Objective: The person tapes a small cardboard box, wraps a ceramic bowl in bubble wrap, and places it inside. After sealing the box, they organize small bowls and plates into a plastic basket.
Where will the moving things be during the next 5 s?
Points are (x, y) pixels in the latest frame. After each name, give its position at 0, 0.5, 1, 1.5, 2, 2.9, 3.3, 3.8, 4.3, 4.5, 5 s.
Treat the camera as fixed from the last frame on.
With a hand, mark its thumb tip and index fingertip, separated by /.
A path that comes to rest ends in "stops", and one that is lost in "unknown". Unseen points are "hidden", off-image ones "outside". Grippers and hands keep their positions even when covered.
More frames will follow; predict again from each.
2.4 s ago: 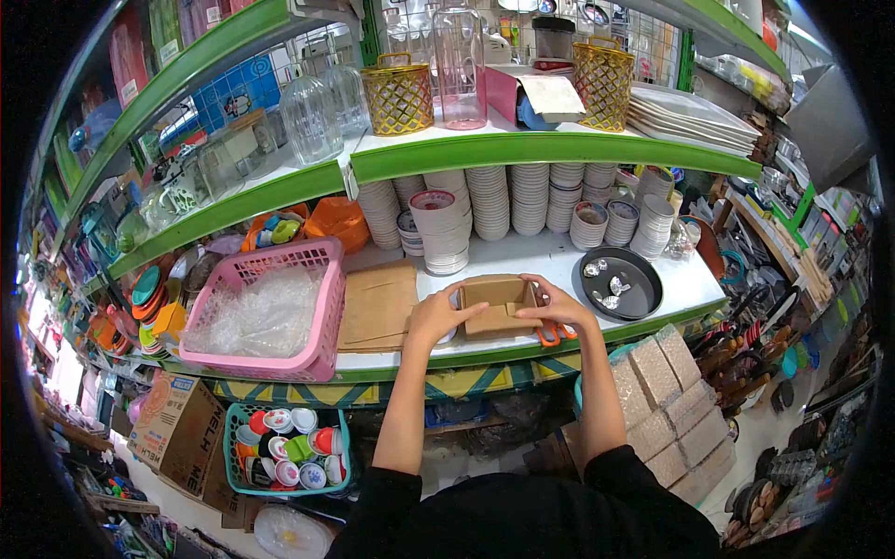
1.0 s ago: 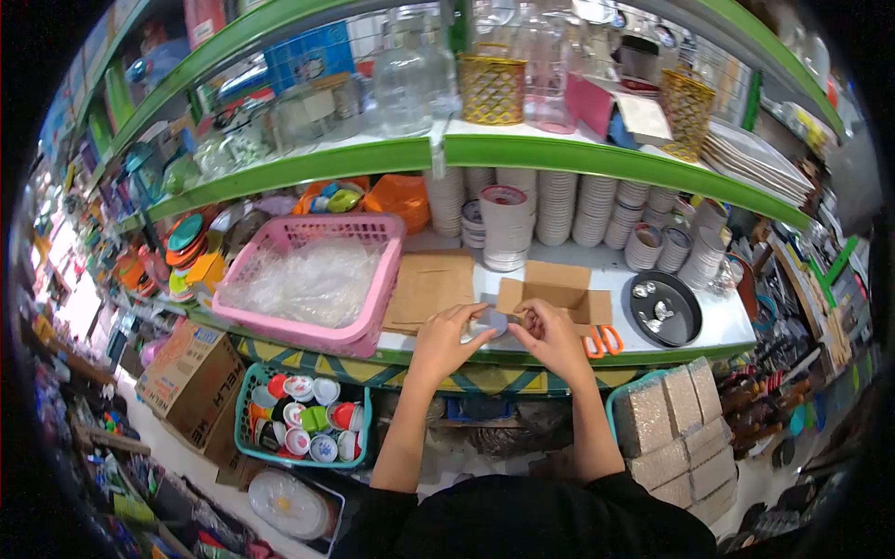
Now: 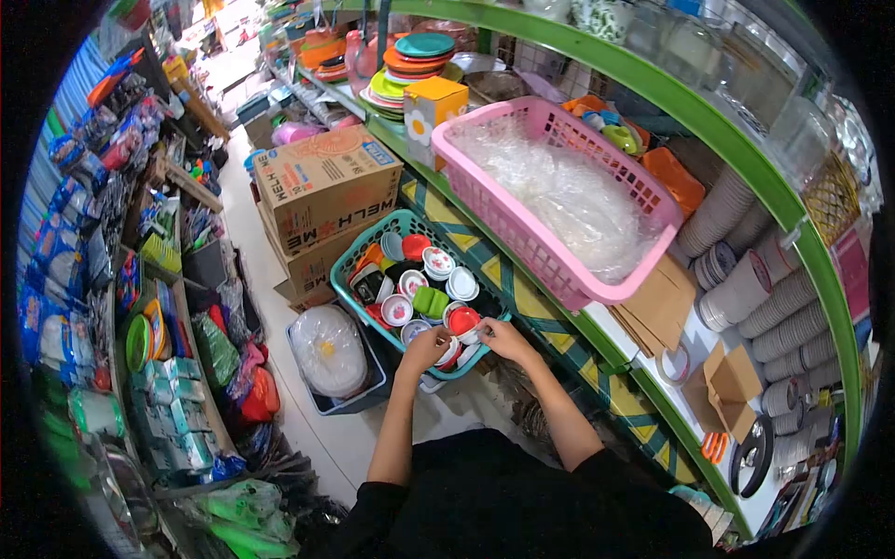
small red dish: (463, 320) (462, 320) (462, 320) (457, 314) (453, 271) (687, 342) (735, 387) (740, 388) (716, 389) stops
left hand: (450, 344)/(451, 335) (460, 343)/(453, 333) (460, 340)/(456, 331) (450, 328)/(441, 314) (428, 289)/(417, 264) (659, 338)/(670, 313) (718, 374)/(730, 356) (740, 371)/(741, 364) (715, 374)/(717, 372) (714, 371)/(715, 371) (732, 379)/(737, 368)
right hand: (478, 336)/(478, 328) (467, 316)/(472, 307) (472, 321)/(473, 309) (472, 305)/(472, 301) (484, 276)/(482, 266) (703, 359)/(709, 351) (743, 405)/(748, 400) (748, 400)/(747, 404) (724, 405)/(722, 410) (722, 404)/(720, 410) (741, 397)/(750, 391)

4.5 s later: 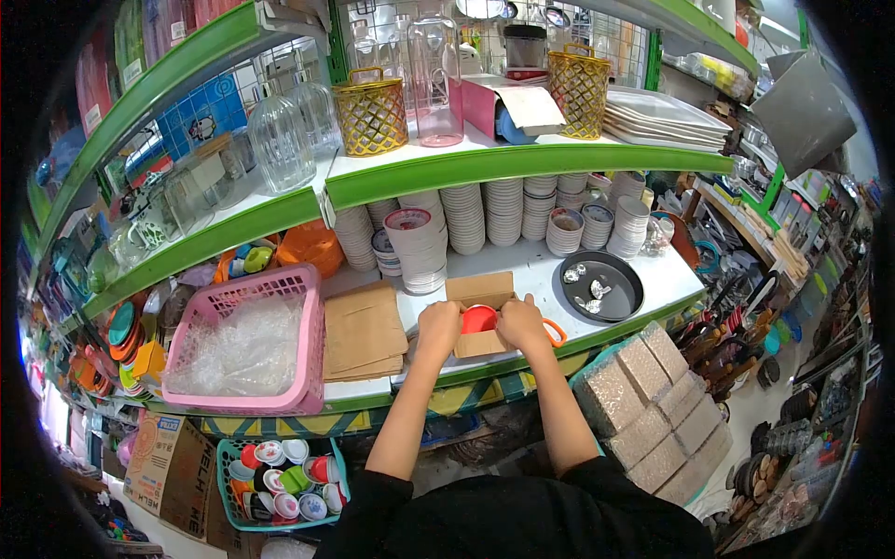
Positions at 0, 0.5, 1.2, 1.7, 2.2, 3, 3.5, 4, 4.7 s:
small red dish: (317, 468) (317, 468) (317, 468) (317, 468) (317, 473) (326, 470) (270, 478) (242, 447) (384, 331)
left hand: (457, 315)/(461, 313) (458, 312)/(454, 300) (298, 405)/(289, 399) (291, 478)/(285, 476) (324, 481)/(315, 482) (331, 478)/(325, 479) (272, 490)/(262, 485) (230, 467)/(218, 453) (360, 343)/(358, 329)
right hand: (500, 317)/(509, 319) (492, 304)/(493, 291) (314, 413)/(310, 404) (301, 476)/(293, 468) (312, 469)/(309, 466) (318, 461)/(316, 458) (259, 466)/(259, 463) (243, 428)/(239, 423) (404, 312)/(402, 309)

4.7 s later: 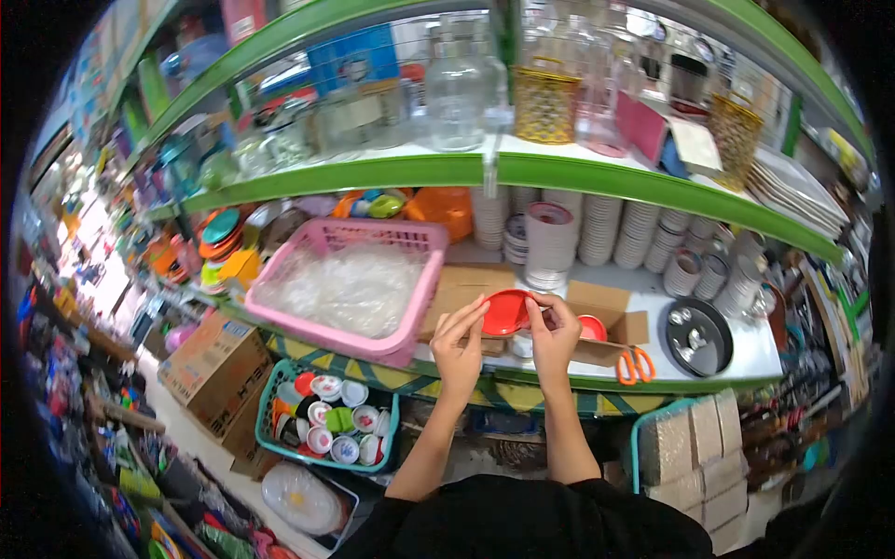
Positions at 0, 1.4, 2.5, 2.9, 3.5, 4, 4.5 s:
small red dish: (506, 312) (590, 329) stops
left hand: (482, 316)/(484, 303) (578, 319)/(581, 317) (485, 336)/(483, 318) (373, 391)/(366, 375) (304, 418)/(299, 411) (279, 411)/(280, 408) (303, 403)/(296, 392)
right hand: (530, 300)/(530, 297) (609, 332)/(610, 335) (489, 333)/(488, 312) (381, 384)/(372, 370) (315, 415)/(307, 404) (304, 403)/(302, 399) (304, 393)/(302, 384)

